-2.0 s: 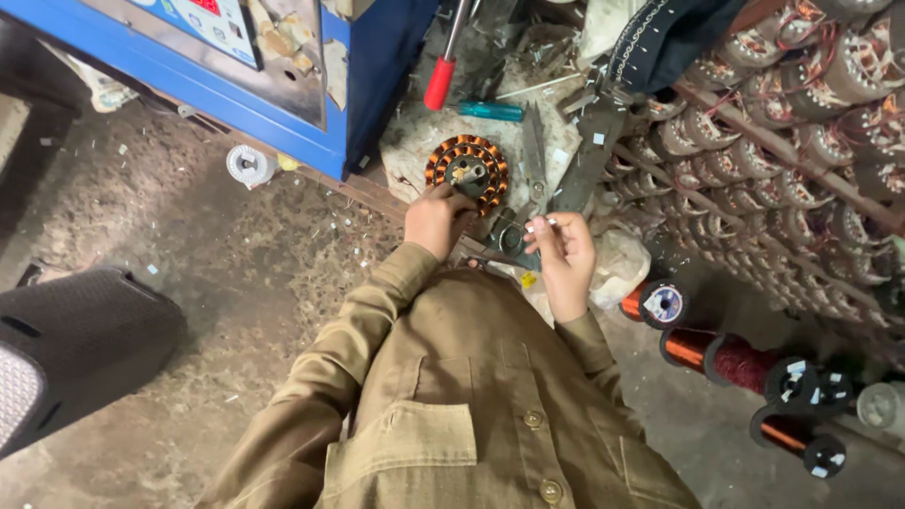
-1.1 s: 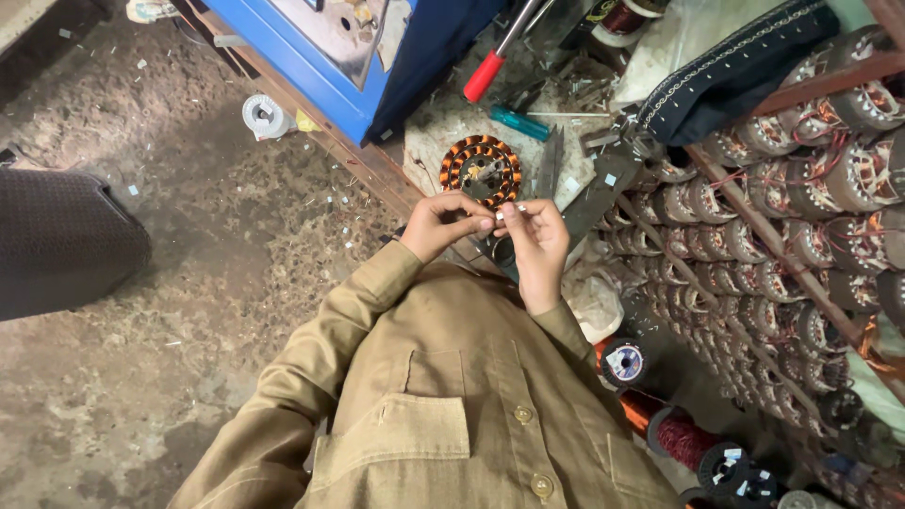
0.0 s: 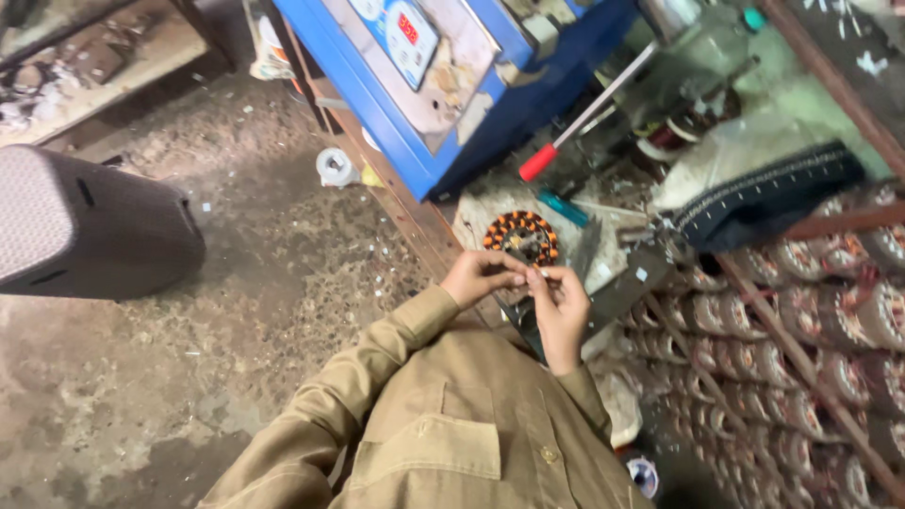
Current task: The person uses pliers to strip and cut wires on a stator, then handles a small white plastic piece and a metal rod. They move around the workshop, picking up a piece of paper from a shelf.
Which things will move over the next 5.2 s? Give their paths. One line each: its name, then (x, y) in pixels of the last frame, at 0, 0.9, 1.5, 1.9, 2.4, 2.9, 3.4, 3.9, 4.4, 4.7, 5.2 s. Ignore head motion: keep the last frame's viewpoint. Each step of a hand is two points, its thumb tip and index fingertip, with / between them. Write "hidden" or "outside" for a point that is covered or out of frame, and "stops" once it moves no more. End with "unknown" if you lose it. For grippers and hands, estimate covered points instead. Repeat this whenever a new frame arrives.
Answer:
small white insulating sleeve: (540, 273) (572, 267) (556, 269) (559, 265) (559, 264) (557, 262) (557, 259) (550, 259) hidden hidden hidden
left hand: (517, 280)/(525, 269) (537, 280)/(544, 275) (529, 268)/(534, 267) (533, 267)/(538, 268) (537, 267)/(542, 266) (537, 267)/(542, 265) (534, 268)/(545, 252) (526, 273)/(536, 262) (520, 266)/(531, 251) (541, 264)/(543, 255) (527, 250)/(525, 246)
right hand: (533, 275)/(538, 275) (561, 266)/(579, 248) (570, 265)/(582, 261) (567, 263)/(577, 262) (571, 261)/(583, 261) (568, 260)/(578, 260) (555, 257)/(568, 259) (545, 258)/(564, 253) (539, 259)/(558, 250) (536, 266)/(554, 247) (518, 266)/(524, 262)

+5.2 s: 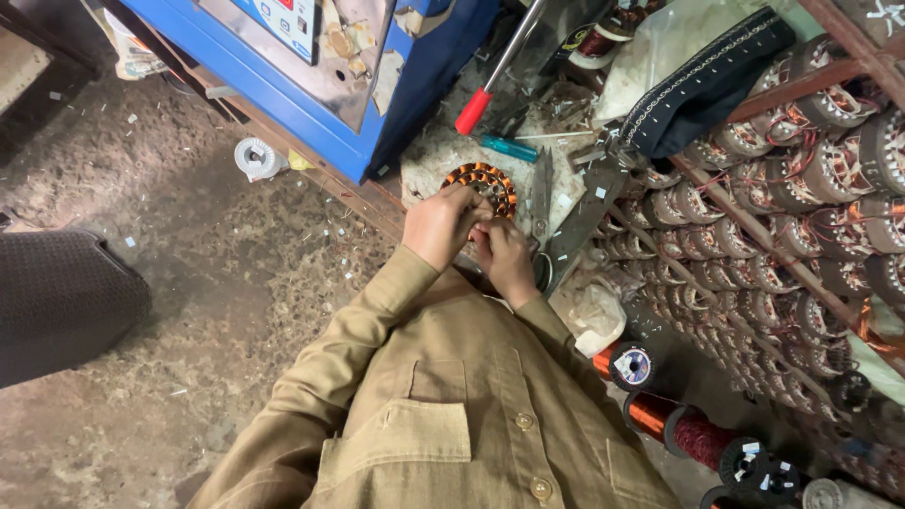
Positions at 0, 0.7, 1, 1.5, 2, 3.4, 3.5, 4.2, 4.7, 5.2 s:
small white insulating sleeve: hidden hidden hidden hidden (561, 252) (535, 268) (528, 270) (542, 232) (536, 236) (534, 232)
left hand: (482, 214)/(478, 210) (480, 213)/(472, 208) (475, 222)/(474, 202) (471, 229)/(474, 223) (445, 223)/(439, 214) (454, 243)/(445, 247) (451, 240)/(445, 241) (498, 228)/(497, 222) (510, 239)/(512, 232) (511, 238)/(515, 230)
right hand: (477, 229)/(483, 224) (483, 231)/(483, 220) (481, 230)/(483, 220) (483, 233)/(486, 223) (558, 253)/(574, 242) (536, 275)/(534, 273) (530, 279)/(525, 275) (536, 238)/(541, 237) (550, 229)/(547, 226) (538, 226)/(537, 226)

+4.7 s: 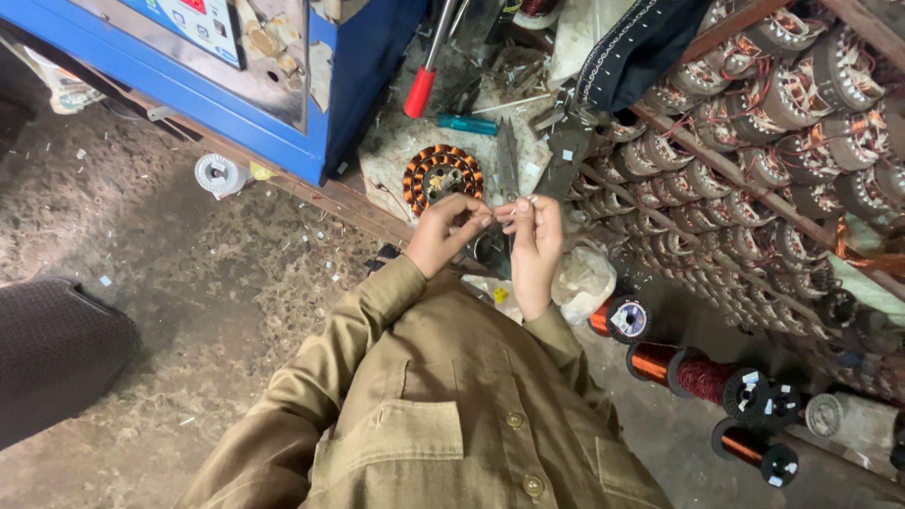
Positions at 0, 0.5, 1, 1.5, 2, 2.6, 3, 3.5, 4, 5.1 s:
left hand: (484, 222)/(485, 214) (485, 220)/(488, 212) (486, 224)/(490, 213) (486, 222)/(489, 213) (488, 218)/(489, 211) (488, 212)/(492, 207) (487, 205)/(491, 202) (486, 204)/(491, 200) (487, 202)/(492, 197) (483, 213)/(487, 196)
right hand: (522, 205)/(518, 203) (509, 204)/(509, 204) (503, 206)/(505, 206) (510, 205)/(508, 205) (506, 205)/(505, 205) (510, 200)/(510, 199) (516, 201)/(521, 195) (517, 200)/(521, 196) (516, 197)/(521, 195) (504, 203)/(508, 202)

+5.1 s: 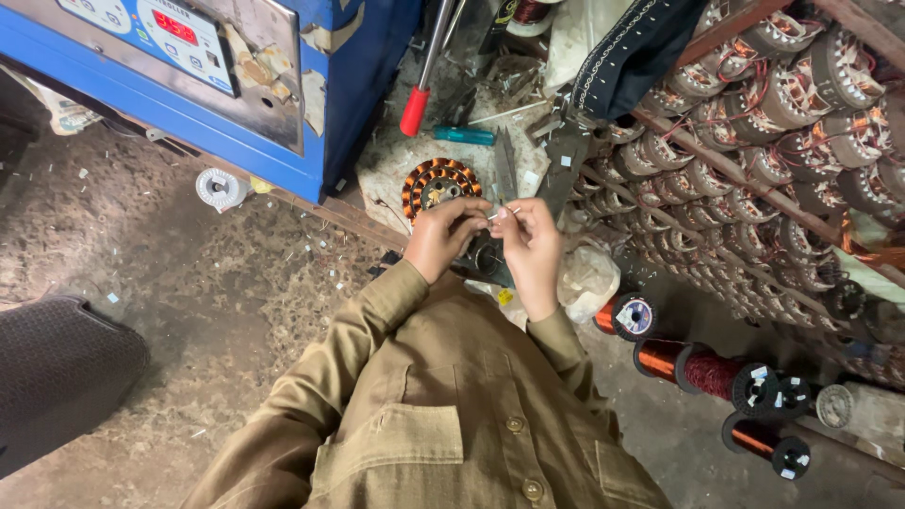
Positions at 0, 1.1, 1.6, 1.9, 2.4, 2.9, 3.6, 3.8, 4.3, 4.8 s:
small white insulating sleeve: (499, 215) (499, 214) (495, 216) (491, 218) (480, 221) (484, 224) (483, 223) (483, 223) (484, 227) hidden
left hand: (481, 222)/(484, 204) (475, 224)/(476, 216) (478, 224)/(476, 217) (479, 226)/(477, 217) (474, 227)/(474, 213) (473, 226)/(472, 216) (474, 227)/(473, 218) (474, 228)/(473, 219) (469, 233)/(474, 216) (439, 235)/(433, 226)
right hand: (502, 211)/(506, 209) (510, 212)/(506, 217) (505, 215)/(506, 218) (501, 216)/(502, 217) (486, 222)/(489, 226) (493, 221)/(492, 224) (491, 221)/(492, 223) (491, 221)/(493, 224) (493, 224)/(492, 231) (477, 235)/(473, 225)

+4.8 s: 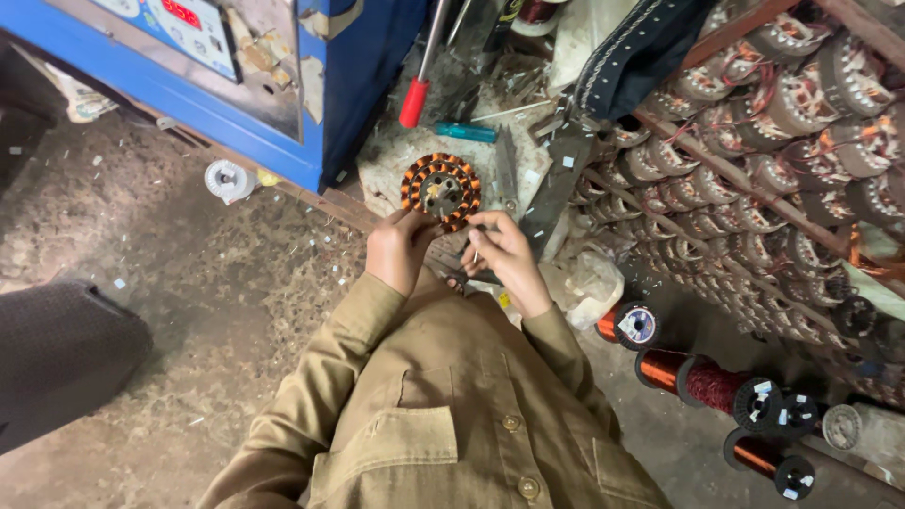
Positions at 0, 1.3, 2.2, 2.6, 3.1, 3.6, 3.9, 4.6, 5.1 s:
copper-wound stator: (440, 192) (423, 191) (448, 211) stops
small white insulating sleeve: hidden (468, 225) (489, 284) (502, 293) (498, 282) (494, 271) (492, 263) (476, 266) (479, 259)
left hand: (437, 233)/(431, 224) (446, 255)/(447, 267) (454, 271)/(453, 252) (445, 267)/(448, 262) (436, 252)/(439, 243) (448, 257)/(451, 249) (458, 260)/(458, 250) (460, 267)/(462, 245) (461, 268)/(463, 240)
right hand: (475, 234)/(472, 224) (477, 215)/(467, 208) (494, 268)/(483, 269) (508, 269)/(498, 269) outside (549, 326)/(556, 269) (495, 260)/(505, 251) (487, 255)/(488, 245) (488, 253)/(492, 247)

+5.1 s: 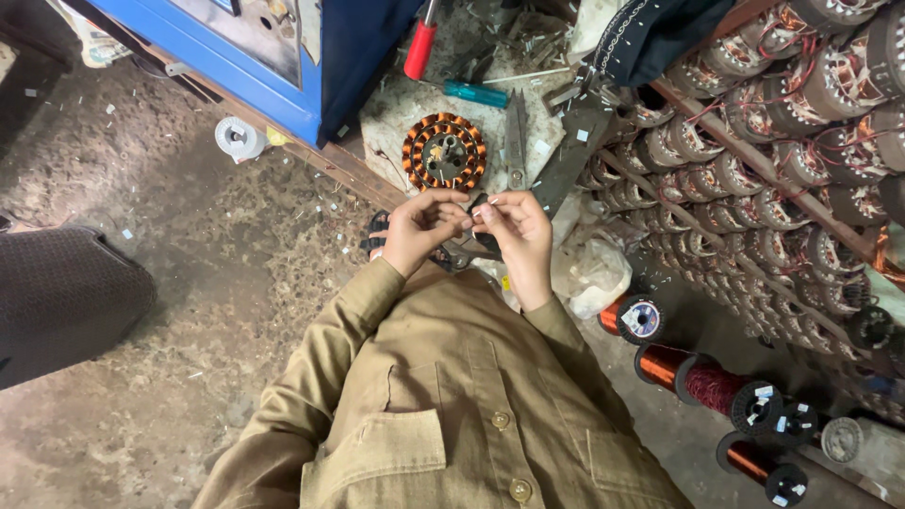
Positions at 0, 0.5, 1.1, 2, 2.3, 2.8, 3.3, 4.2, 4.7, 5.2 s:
small white insulating sleeve: (478, 213) (480, 211) (480, 209) (481, 205) (475, 205) (466, 207) (459, 194) (447, 172) stops
left hand: (460, 224)/(464, 196) (462, 223)/(465, 195) (461, 220)/(464, 192) (453, 214)/(463, 187) (451, 211)/(457, 195) (458, 216)/(464, 199) (448, 229)/(452, 210) (438, 207)/(447, 188) (450, 211)/(454, 195) (427, 215)/(412, 189)
right hand: (488, 208)/(493, 202) (488, 207)/(493, 202) (491, 205)/(495, 201) (484, 206)/(488, 204) (483, 204)/(487, 203) (469, 208)/(477, 213) (463, 225)/(473, 242) (488, 215)/(489, 239) (480, 216)/(475, 234) (521, 217)/(511, 216)

